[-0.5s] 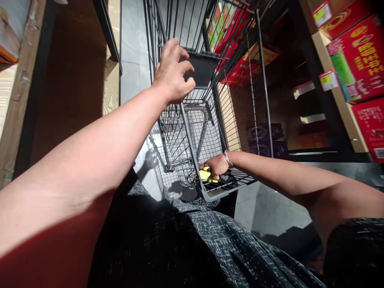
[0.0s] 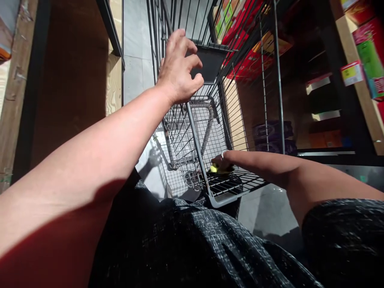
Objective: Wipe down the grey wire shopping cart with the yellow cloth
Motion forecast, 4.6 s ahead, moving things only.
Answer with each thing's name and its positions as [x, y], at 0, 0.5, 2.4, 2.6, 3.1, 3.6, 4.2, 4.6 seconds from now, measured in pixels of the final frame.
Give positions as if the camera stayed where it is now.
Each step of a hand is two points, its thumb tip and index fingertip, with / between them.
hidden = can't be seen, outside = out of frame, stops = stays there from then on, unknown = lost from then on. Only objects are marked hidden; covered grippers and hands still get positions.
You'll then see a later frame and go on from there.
grey wire shopping cart: [216, 96] [221, 85] hidden [198, 109] [206, 127] [293, 194] hidden hidden
yellow cloth: [214, 169] [196, 174] hidden [248, 135] [264, 120] hidden hidden hidden
left hand: [200, 85]/[211, 66] [194, 71]/[197, 71] outside outside outside outside unknown
right hand: [220, 170]/[212, 165] [197, 171]/[197, 168] unknown

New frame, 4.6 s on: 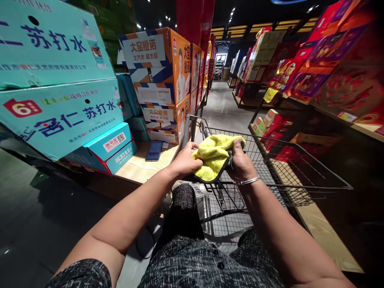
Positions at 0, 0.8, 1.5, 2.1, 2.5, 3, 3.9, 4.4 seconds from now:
grey wire shopping cart: [261, 164] [261, 164] [261, 164] [264, 170] [262, 171] [270, 172] [254, 164] [246, 157]
yellow cloth: [215, 155] [211, 147] [188, 145] [189, 172] [211, 186] [195, 166] [214, 159] [264, 159]
left hand: [199, 164]/[200, 150] [206, 158]/[207, 150] [205, 153]/[201, 149] [178, 146]/[189, 146] [183, 156]/[192, 164] [193, 153]/[193, 158] [206, 163]/[201, 161] [212, 155]/[203, 153]
right hand: [238, 136]/[221, 142] [211, 159]/[215, 141] [192, 172]/[194, 145] [195, 178]/[183, 169] [206, 195]/[199, 194] [195, 176]/[186, 173] [215, 168]/[211, 158] [261, 167]/[263, 159]

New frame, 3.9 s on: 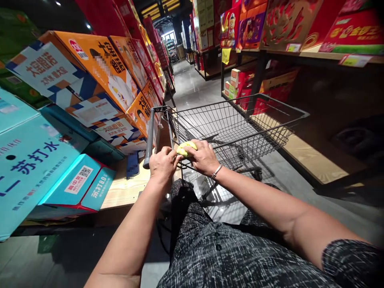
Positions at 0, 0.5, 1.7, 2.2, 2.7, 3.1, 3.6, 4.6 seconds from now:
grey wire shopping cart: [219, 136] [212, 133] [222, 126] [220, 123] [217, 123] [216, 123] [215, 129] [215, 129]
yellow cloth: [186, 148] [233, 125] [202, 164] [213, 142] [226, 160] [209, 132] [245, 125] [265, 123]
left hand: [180, 155]/[175, 155] [182, 145]/[176, 147] [191, 147]/[194, 137] [204, 144]/[203, 143] [205, 144]/[202, 143] [206, 143]/[202, 144] [207, 146]/[202, 147] [209, 141]/[205, 142]
right hand: [191, 156]/[183, 148] [233, 133]/[232, 125] [205, 167]/[202, 165] [213, 149]/[210, 145] [230, 164]/[225, 161] [216, 141]/[209, 130] [248, 133]/[244, 125] [274, 129]/[265, 122]

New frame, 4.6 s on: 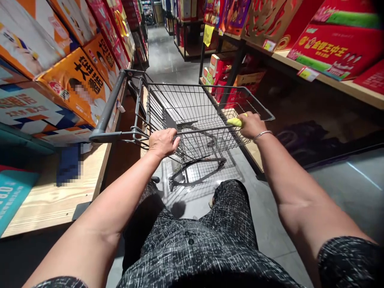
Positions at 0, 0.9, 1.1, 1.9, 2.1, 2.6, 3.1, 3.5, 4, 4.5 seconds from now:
grey wire shopping cart: [186, 124] [189, 120] [189, 114] [186, 115] [187, 114] [185, 113] [191, 112] [191, 117] stops
yellow cloth: [235, 122] [202, 150] [213, 128] [208, 125] [237, 121] [246, 122] [222, 122] [209, 154] [225, 139] [227, 143]
left hand: [179, 137]/[174, 137] [179, 131]/[174, 133] [184, 127]/[179, 132] [198, 131]/[193, 128] [198, 131]/[193, 129] [198, 130]/[192, 126] [194, 122]/[191, 124] [186, 125]/[180, 128] [185, 125]/[178, 130] [184, 125]/[178, 131]
right hand: [242, 129]/[235, 121] [208, 154]/[201, 153] [214, 140]/[209, 132] [214, 135]/[206, 126] [243, 130]/[235, 120] [248, 127]/[244, 121] [227, 133]/[222, 121] [215, 160]/[208, 156] [229, 148]/[222, 142] unknown

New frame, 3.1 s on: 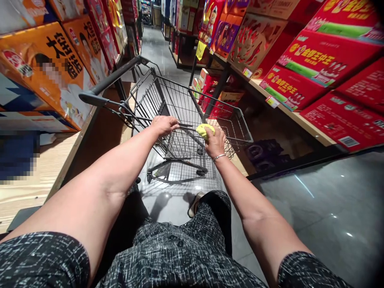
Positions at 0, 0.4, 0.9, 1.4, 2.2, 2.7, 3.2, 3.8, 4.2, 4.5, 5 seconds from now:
yellow cloth: [205, 130] [191, 159] [206, 146] [208, 149] [211, 155] [211, 135] [238, 146] [198, 173] [217, 155] [202, 175] [224, 155]
left hand: [179, 126]/[176, 127] [171, 128]/[165, 130] [170, 127]/[162, 131] [169, 127]/[162, 132] [194, 147]/[200, 137] [194, 149]/[199, 139] [194, 143]/[196, 138] [183, 130]/[181, 131] [183, 129]/[178, 132] [182, 129]/[177, 132] [175, 127]/[173, 131]
right hand: [208, 140]/[205, 129] [196, 165]/[189, 161] [209, 154]/[203, 148] unknown

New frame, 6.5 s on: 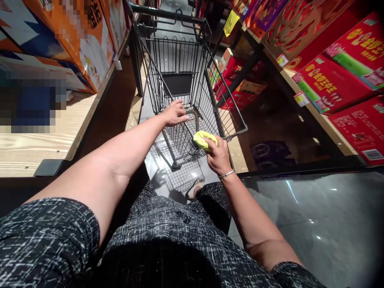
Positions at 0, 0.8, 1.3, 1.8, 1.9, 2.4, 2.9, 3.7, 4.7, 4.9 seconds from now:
grey wire shopping cart: [186, 92] [189, 88] [193, 90] [195, 88] [195, 87] [191, 92] [190, 90] [190, 88] [185, 91] [186, 88]
yellow cloth: [204, 139] [201, 128] [179, 143] [179, 142] [185, 128] [180, 153] [181, 135] [183, 121] [178, 156] [178, 153]
left hand: [188, 118]/[185, 120] [186, 131]/[187, 129] [185, 124]/[182, 124] [178, 120]/[180, 119] [177, 120]/[180, 119] [165, 121]/[171, 120] [170, 121]/[178, 120] [177, 106]/[176, 114] [169, 115]/[163, 122] [166, 118]/[160, 123]
right hand: [211, 150]/[204, 138] [204, 137]/[200, 125] [180, 152]/[174, 149] [182, 146]/[179, 145] [189, 136]/[183, 131] [184, 158]/[180, 157] [184, 141]/[179, 137] [190, 131]/[183, 123] [177, 159]/[176, 157] [182, 158]/[178, 157]

